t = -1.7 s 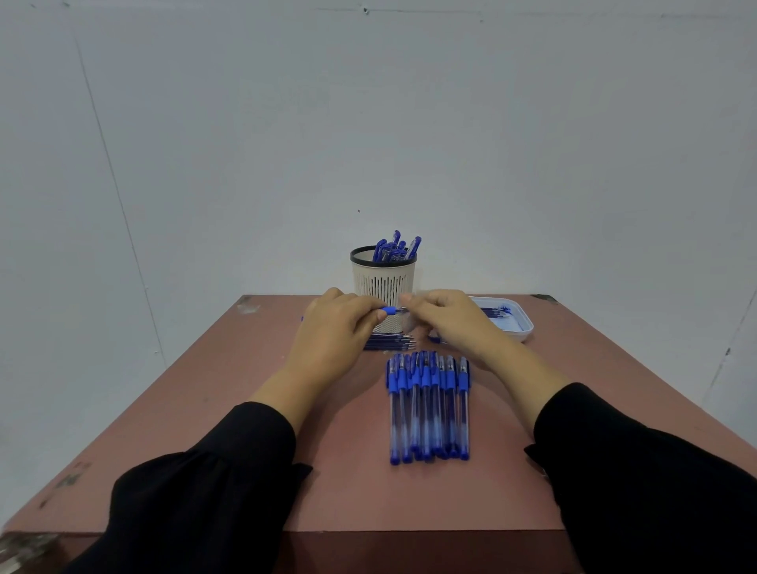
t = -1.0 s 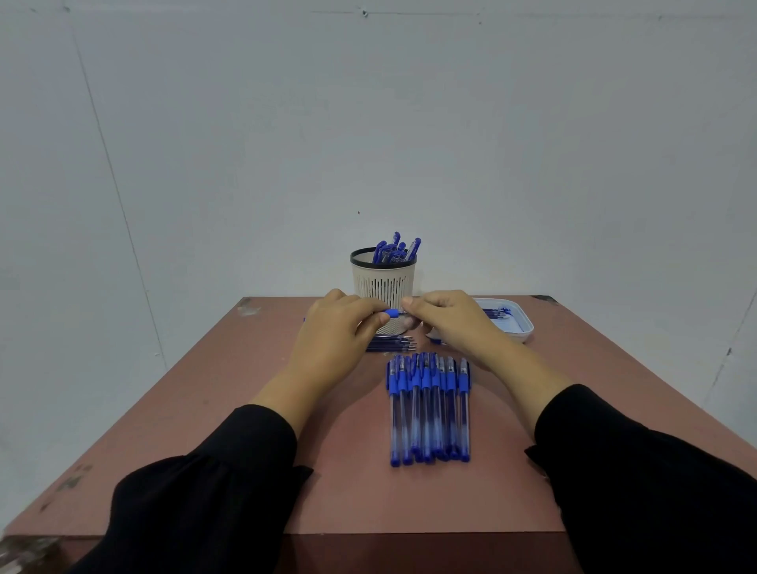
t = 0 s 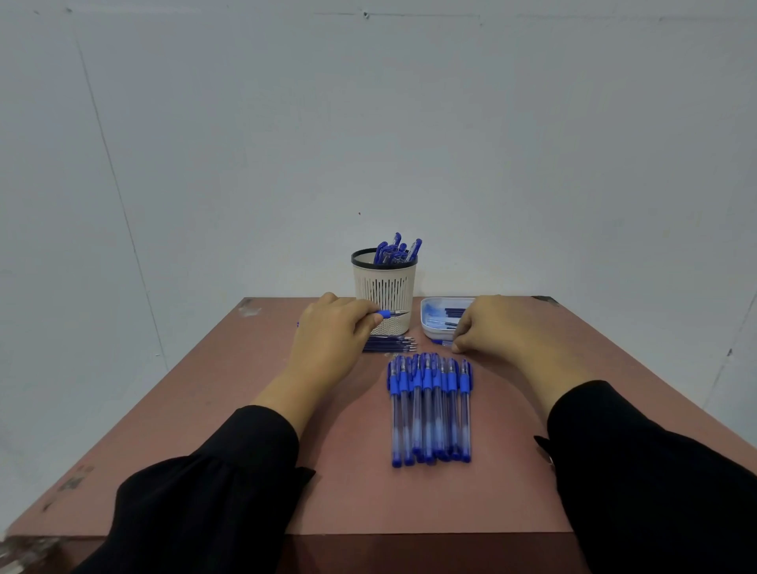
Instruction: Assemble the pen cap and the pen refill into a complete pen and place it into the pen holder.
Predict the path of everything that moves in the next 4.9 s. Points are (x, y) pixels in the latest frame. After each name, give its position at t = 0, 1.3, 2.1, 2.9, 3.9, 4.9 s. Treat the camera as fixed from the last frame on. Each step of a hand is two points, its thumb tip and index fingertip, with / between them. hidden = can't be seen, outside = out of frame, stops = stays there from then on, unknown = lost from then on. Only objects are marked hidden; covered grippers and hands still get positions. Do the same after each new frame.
blue gel pen with clear barrel: (367, 315) (372, 318) (376, 288) (390, 253) hidden hidden
clear pen cap with blue clip: (447, 343) (407, 316) (405, 276) (391, 243) hidden hidden
blue gel pen with clear barrel: (395, 414) (395, 414) (395, 414) (395, 414) (397, 418) (345, 402)
clear pen cap with blue clip: (393, 375) (393, 375) (393, 375) (393, 375) (391, 377) (377, 358)
left hand: (378, 307)/(380, 307) (383, 308)/(382, 309) (380, 289)/(377, 272) (394, 287)/(353, 256) (401, 381)/(386, 365) (378, 358)/(375, 370)
right hand: (450, 341)/(453, 338) (409, 321)/(407, 312) (424, 272)/(428, 263) (397, 226)/(387, 234) (414, 341)/(421, 357) (417, 335)/(421, 352)

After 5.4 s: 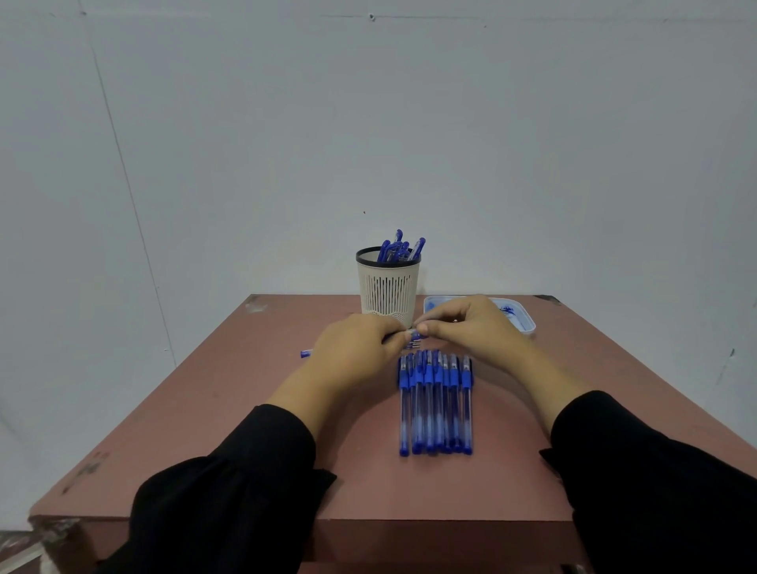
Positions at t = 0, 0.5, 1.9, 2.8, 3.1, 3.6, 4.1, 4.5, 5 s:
blue gel pen with clear barrel: (358, 343) (357, 340) (371, 326) (370, 326) (362, 323) (358, 323) (364, 321) (347, 312) (299, 301)
clear pen cap with blue clip: (410, 334) (418, 329) (445, 344) stops
small silver pen tip: hidden hidden (419, 321) (420, 321) (434, 310) (448, 347) stops
thin blue ink refill: hidden hidden hidden hidden hidden hidden (415, 318) (409, 311) (385, 325)
left hand: (409, 328)/(397, 349) (414, 322)/(406, 328) (402, 319)/(402, 325) (401, 317)/(400, 325) (389, 311)/(384, 321) (385, 308)/(380, 318) (386, 314)/(398, 305) (367, 303)/(378, 294) (318, 293)/(330, 288)
right hand: (418, 328)/(411, 324) (423, 328)/(420, 322) (419, 304)/(414, 327) (421, 313)/(418, 323) (438, 314)/(432, 307) (447, 348)/(443, 346) (422, 311)/(413, 302) (436, 309)/(427, 307) (422, 324)/(415, 326)

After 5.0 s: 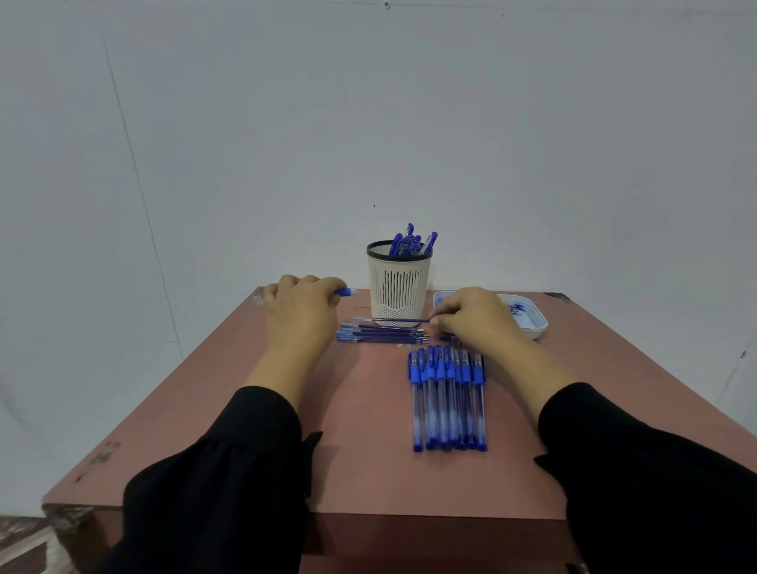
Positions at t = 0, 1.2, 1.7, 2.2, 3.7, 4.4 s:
blue gel pen with clear barrel: (310, 293) (323, 294) (325, 296) (326, 297) (354, 306) (357, 303)
thin blue ink refill: (396, 320) (377, 335) (377, 337) (376, 339) (392, 338) (392, 338)
thin blue ink refill: hidden hidden hidden hidden (472, 320) (435, 300)
left hand: (329, 286)/(341, 281) (338, 287)/(351, 282) (341, 287)/(353, 282) (343, 288)/(355, 285) (373, 297)/(385, 293) (377, 292)/(382, 290)
right hand: (434, 319)/(426, 321) (389, 338)/(398, 333) (391, 332)/(401, 331) (391, 336)/(403, 333) (485, 317)/(480, 316) (452, 292)/(438, 291)

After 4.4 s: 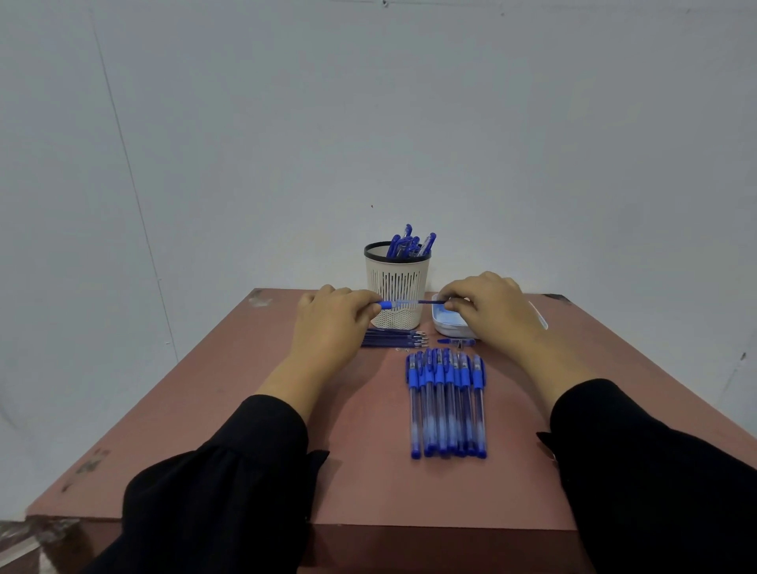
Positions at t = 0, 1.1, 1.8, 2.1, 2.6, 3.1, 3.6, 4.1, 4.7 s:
blue gel pen with clear barrel: (354, 305) (362, 309) (369, 311) stops
small silver pen tip: (460, 344) (460, 344) (460, 344) (460, 344) (441, 306) (418, 308) (419, 307) (423, 309) (415, 306)
thin blue ink refill: (433, 302) (414, 309) (417, 314) (415, 312) (415, 308) hidden hidden hidden hidden
left hand: (374, 294)/(380, 292) (385, 300)/(390, 295) (393, 303)/(397, 298) (387, 301)/(393, 297) (386, 299)/(392, 296) (393, 299)/(398, 294) (395, 299)/(401, 291) (397, 300)/(403, 294) (389, 297)/(394, 291)
right hand: (451, 294)/(437, 293) (427, 303)/(414, 302) (423, 306)/(421, 314) (452, 325)/(454, 330) (443, 302)/(443, 300) (419, 299)/(416, 317) (417, 296)/(415, 317) (420, 289)/(416, 323) (457, 338)/(456, 335)

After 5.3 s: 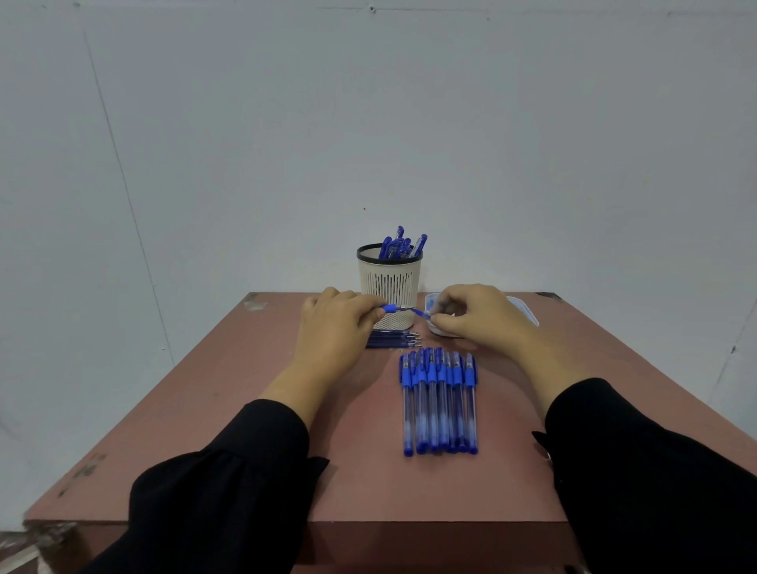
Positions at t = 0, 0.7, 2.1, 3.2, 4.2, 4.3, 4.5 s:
blue gel pen with clear barrel: (360, 309) (366, 309) (393, 249) hidden hidden hidden hidden
clear pen cap with blue clip: (426, 316) (410, 313) (392, 235) hidden hidden hidden hidden
blue gel pen with clear barrel: hidden hidden hidden (394, 412) (359, 339) stops
clear pen cap with blue clip: hidden hidden hidden (391, 372) (411, 325) (413, 323) (420, 321)
left hand: (380, 300)/(383, 292) (385, 301)/(388, 300) (394, 287)/(361, 264) (397, 380)/(392, 362) (409, 323)/(409, 331) (414, 320)/(418, 323) (414, 317)/(420, 313)
right hand: (432, 319)/(432, 321) (411, 305)/(407, 320) (394, 213)/(394, 236) (405, 350)/(406, 353) (414, 323)/(406, 313) (416, 323)/(410, 315) (423, 322)/(419, 313)

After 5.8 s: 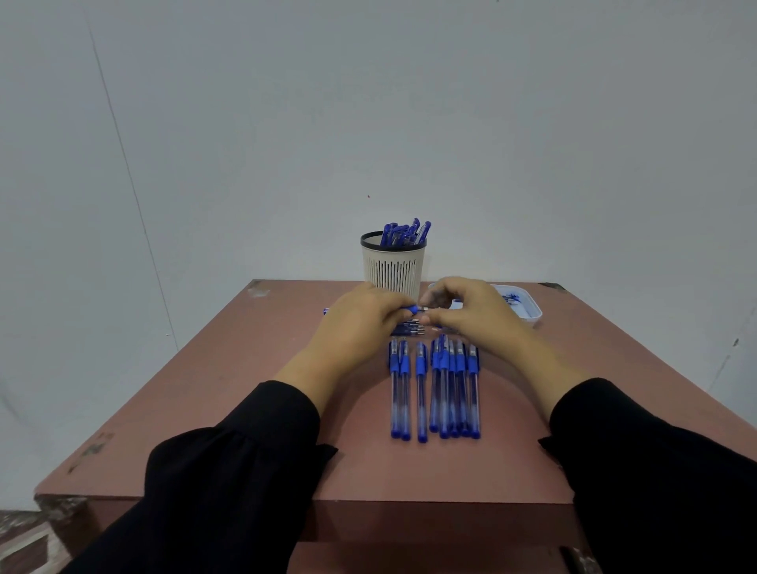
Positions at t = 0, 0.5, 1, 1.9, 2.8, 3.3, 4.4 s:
blue gel pen with clear barrel: (373, 311) (372, 308) (371, 308) (362, 306) (360, 302) (306, 281) (323, 288)
small silver pen tip: (425, 309) (424, 304) (425, 304) (453, 329) hidden hidden hidden
thin blue ink refill: hidden hidden hidden (412, 297) (421, 302) (414, 308) (381, 318)
left hand: (408, 305)/(416, 304) (407, 301)/(414, 297) (406, 299)/(412, 296) (392, 293)/(396, 294) (388, 295)/(400, 291) (324, 268)/(336, 264) (343, 276)/(355, 273)
right hand: (420, 316)/(421, 306) (420, 297)/(417, 307) (422, 303)/(421, 293) (456, 328)/(448, 325) (433, 298)/(425, 296) (453, 299)/(445, 301) (405, 305)/(409, 307)

